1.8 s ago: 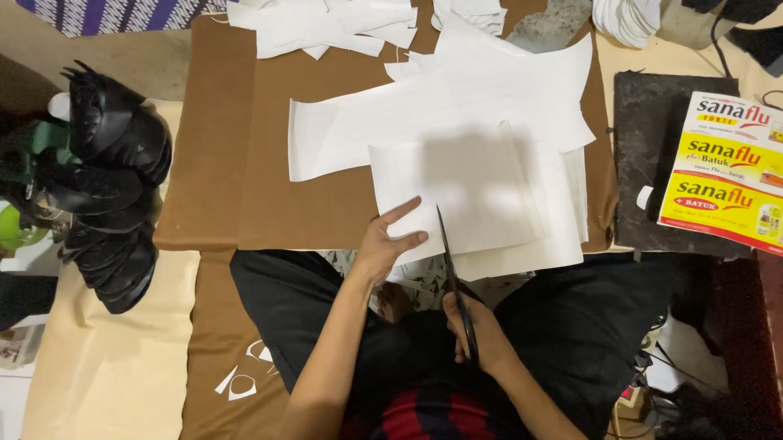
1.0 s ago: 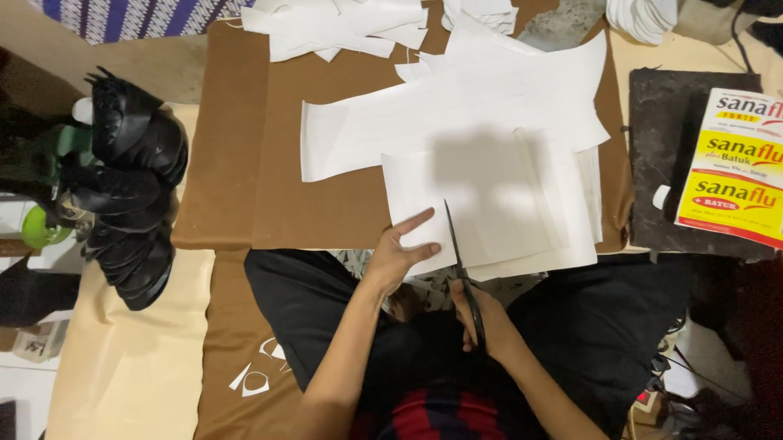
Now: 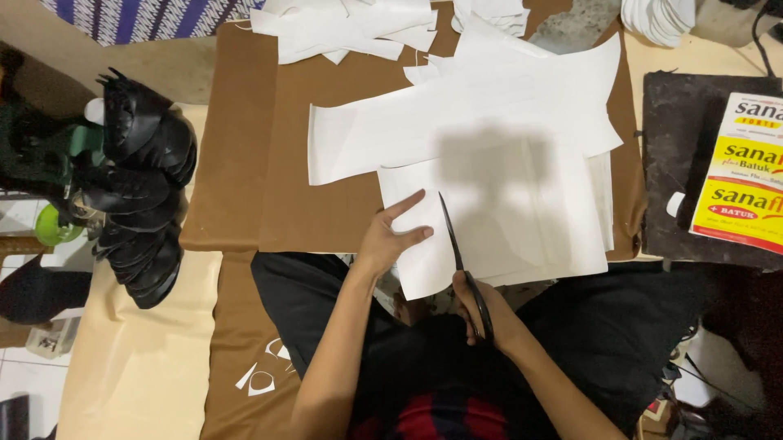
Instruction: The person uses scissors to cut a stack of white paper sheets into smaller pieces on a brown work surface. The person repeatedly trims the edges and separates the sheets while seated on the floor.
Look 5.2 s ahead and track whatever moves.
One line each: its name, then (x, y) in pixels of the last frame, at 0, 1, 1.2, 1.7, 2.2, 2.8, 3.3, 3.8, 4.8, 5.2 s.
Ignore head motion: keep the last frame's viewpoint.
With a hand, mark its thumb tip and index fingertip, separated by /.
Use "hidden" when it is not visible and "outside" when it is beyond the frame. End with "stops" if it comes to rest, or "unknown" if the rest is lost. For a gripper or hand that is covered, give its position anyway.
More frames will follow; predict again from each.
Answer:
black scissors: (462, 269) (462, 249) (461, 247) (456, 224) (468, 207) (640, 202) (619, 187) (656, 175) (520, 319) (505, 318)
rectangular white paper sheet: (471, 218) (472, 215) (475, 214) (496, 193) (496, 193) (507, 197) (513, 201) (441, 188) (484, 167) (499, 172)
narrow white paper strip: hidden hidden hidden (416, 227) (423, 223) (598, 216) (593, 217) (613, 198) (605, 179) (605, 179)
large irregular white paper sheet: (511, 112) (511, 112) (511, 112) (511, 112) (511, 112) (511, 112) (514, 120) (464, 114) (474, 151) (474, 151)
left hand: (434, 232)/(420, 193) (435, 233)/(423, 192) (434, 231)/(422, 191) (433, 231)/(423, 189) (423, 211)/(421, 186) (477, 209)/(419, 192) (485, 183)/(455, 184) (396, 168)/(391, 175) (461, 197)/(448, 154) (457, 208)/(453, 142)
right hand: (454, 267)/(458, 310) (449, 246)/(457, 294) (447, 244)/(460, 294) (439, 214)/(448, 272) (444, 225)/(465, 249) (606, 213)/(631, 217) (603, 215)/(618, 214) (628, 200)/(649, 200) (509, 338)/(496, 326) (499, 344)/(482, 326)

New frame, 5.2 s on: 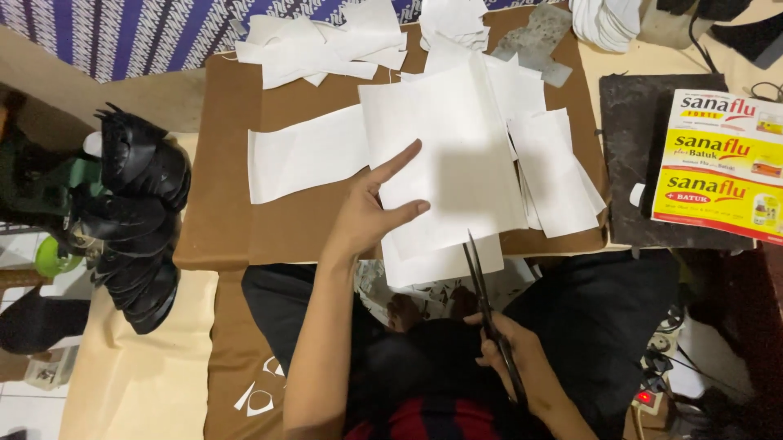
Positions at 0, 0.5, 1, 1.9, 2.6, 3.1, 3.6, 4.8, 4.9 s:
black scissors: (486, 312) (489, 299) (486, 276) (483, 269) (487, 275) (486, 275) (484, 260) (483, 270) (483, 269)
rectangular white paper sheet: (443, 161) (457, 155) (467, 168) (464, 168) (472, 171) (470, 174) (475, 191) (475, 210) (476, 214)
left hand: (425, 205)/(418, 146) (436, 213)/(428, 150) (451, 201)/(438, 151) (454, 216)/(444, 164) (460, 220)/(451, 167) (459, 224)/(450, 170) (463, 245)/(453, 186) (460, 214)/(453, 170) (460, 218)/(453, 173)
right hand: (480, 337)/(465, 322) (483, 331)/(464, 309) (479, 296)/(464, 303) (480, 286)/(461, 290) (478, 286)/(476, 318) (475, 289)/(477, 321) (478, 268)/(476, 304) (474, 276)/(474, 312) (475, 275)/(469, 306)

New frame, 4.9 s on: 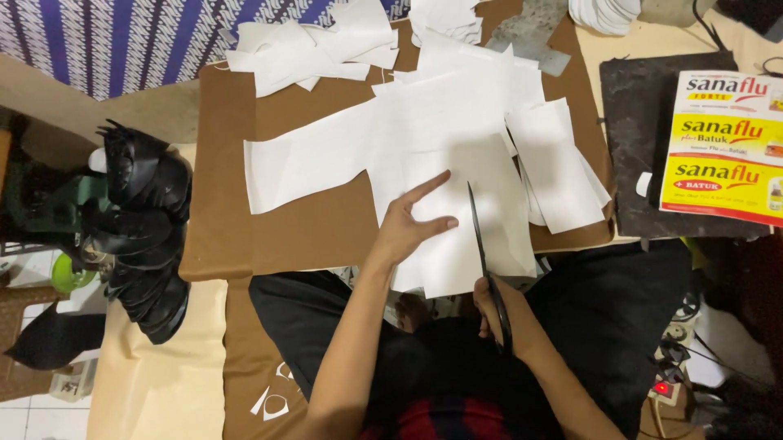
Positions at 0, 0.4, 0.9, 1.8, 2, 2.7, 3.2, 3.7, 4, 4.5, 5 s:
black scissors: (486, 269) (484, 261) (487, 254) (486, 236) (486, 224) (537, 189) (500, 217) (577, 196) (508, 221) (561, 197) (680, 205)
rectangular white paper sheet: (472, 218) (465, 215) (471, 213) (471, 207) (473, 208) (465, 201) (487, 192) (558, 141) stops
large irregular white paper sheet: (428, 141) (428, 141) (428, 141) (428, 141) (428, 141) (428, 141) (428, 141) (428, 141) (432, 160) (412, 176) (496, 198)
left hand: (458, 220)/(449, 174) (460, 220)/(446, 174) (462, 224)/(452, 175) (467, 225)/(457, 176) (468, 229)/(460, 179) (459, 198)/(417, 170) (462, 160)/(460, 179) (528, 185)/(523, 163) (386, 213)/(362, 209) (359, 180)/(369, 175) (321, 200)/(346, 171)
right hand: (477, 276)/(474, 308) (476, 261)/(481, 307) (479, 250)/(481, 303) (471, 234)/(478, 284) (477, 222)/(482, 272) (509, 227)/(552, 220) (509, 241)/(520, 215) (577, 221)/(601, 220) (493, 249)/(526, 240) (524, 228)/(544, 209) (648, 238)/(668, 238)

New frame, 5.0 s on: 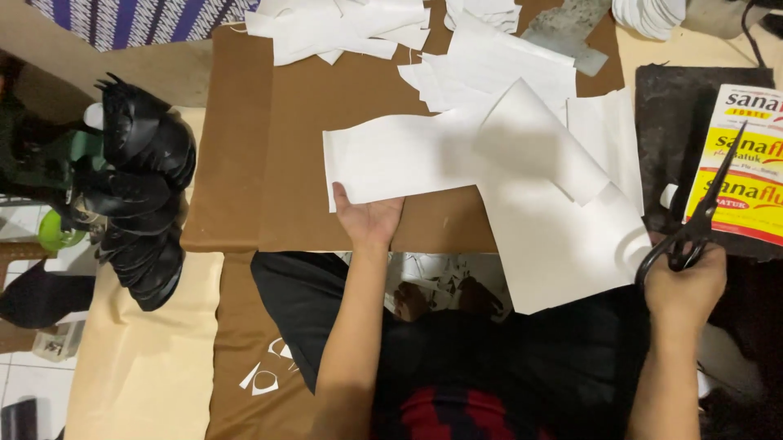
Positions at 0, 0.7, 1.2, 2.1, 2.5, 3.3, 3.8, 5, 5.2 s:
black scissors: (700, 220) (592, 148) (505, 239) (456, 217) (454, 224) (449, 201) (449, 181) (500, 184) (501, 198)
large irregular white paper sheet: (544, 196) (532, 189) (535, 172) (530, 171) (527, 173) (528, 174) (542, 177) stops
white paper piece with curled edge: hidden hidden hidden hidden hidden (375, 172) (378, 169) (409, 171) (416, 178)
left hand: (336, 180)/(365, 152) (329, 177)/(357, 152) (423, 172)/(422, 172) (424, 177)/(422, 181) (421, 177)/(416, 179) (421, 170)/(415, 176) (422, 168)/(414, 169) (410, 196)/(390, 167) (390, 181)/(376, 157)
right hand: (663, 250)/(683, 252) (578, 175)/(619, 167) (508, 242)/(486, 258) (444, 216)/(448, 240) (445, 225)/(451, 250) (439, 200)/(446, 243) (438, 183)/(448, 225) (448, 208)/(472, 206) (455, 224)/(479, 220)

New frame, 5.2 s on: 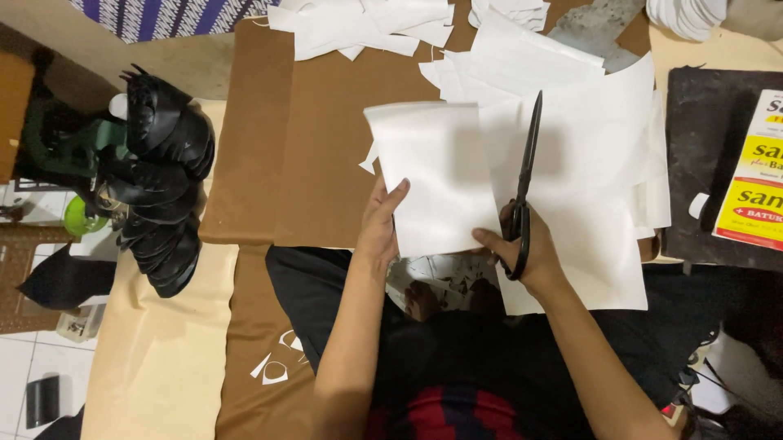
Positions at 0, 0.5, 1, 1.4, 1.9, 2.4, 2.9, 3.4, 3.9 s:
black scissors: (521, 202) (542, 201) (479, 285) (481, 267) stops
white paper piece with curled edge: (434, 178) (452, 196) (417, 124) (443, 145) (443, 148) (448, 149) stops
left hand: (408, 181)/(394, 156) (445, 220)/(429, 163) (427, 181)/(400, 114) (442, 212)/(423, 133) (445, 214)/(426, 134) (447, 215)/(429, 136) stops
right hand: (472, 226)/(498, 223) (487, 214)/(515, 213) (471, 312)/(461, 303) (474, 284)/(462, 291) (473, 279)/(466, 300) (471, 278)/(465, 291) (474, 280)/(469, 292) (477, 274)/(472, 306) (470, 272)/(480, 314)

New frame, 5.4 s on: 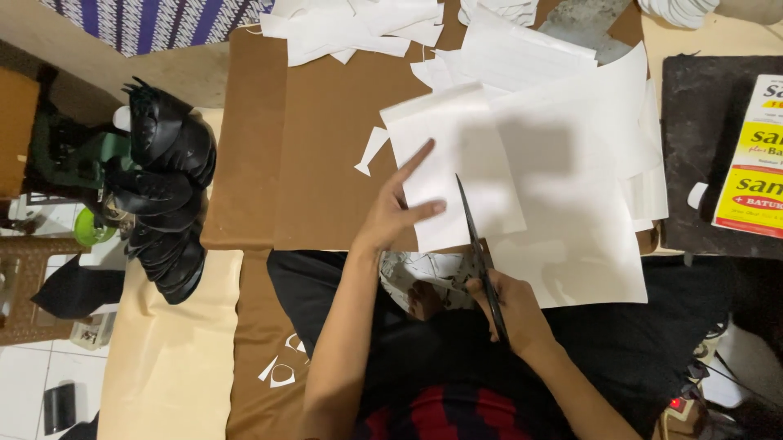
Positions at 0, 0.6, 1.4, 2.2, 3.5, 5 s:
black scissors: (481, 259) (484, 247) (483, 241) (475, 231) (507, 175) (661, 123)
large irregular white paper sheet: (565, 177) (565, 177) (565, 177) (565, 177) (565, 177) (438, 173)
white paper piece with curled edge: (455, 167) (458, 182) (459, 183) (456, 194) (465, 185) (613, 159)
left hand: (445, 208)/(426, 141) (460, 214)/(443, 152) (459, 195)/(440, 139) (454, 192)/(435, 140) (461, 169)/(410, 154) (383, 139)/(356, 158)
right hand: (460, 270)/(479, 309) (473, 252)/(474, 290) (467, 243)/(472, 280) (464, 233)/(473, 275) (491, 208)/(516, 202) (649, 149)/(680, 139)

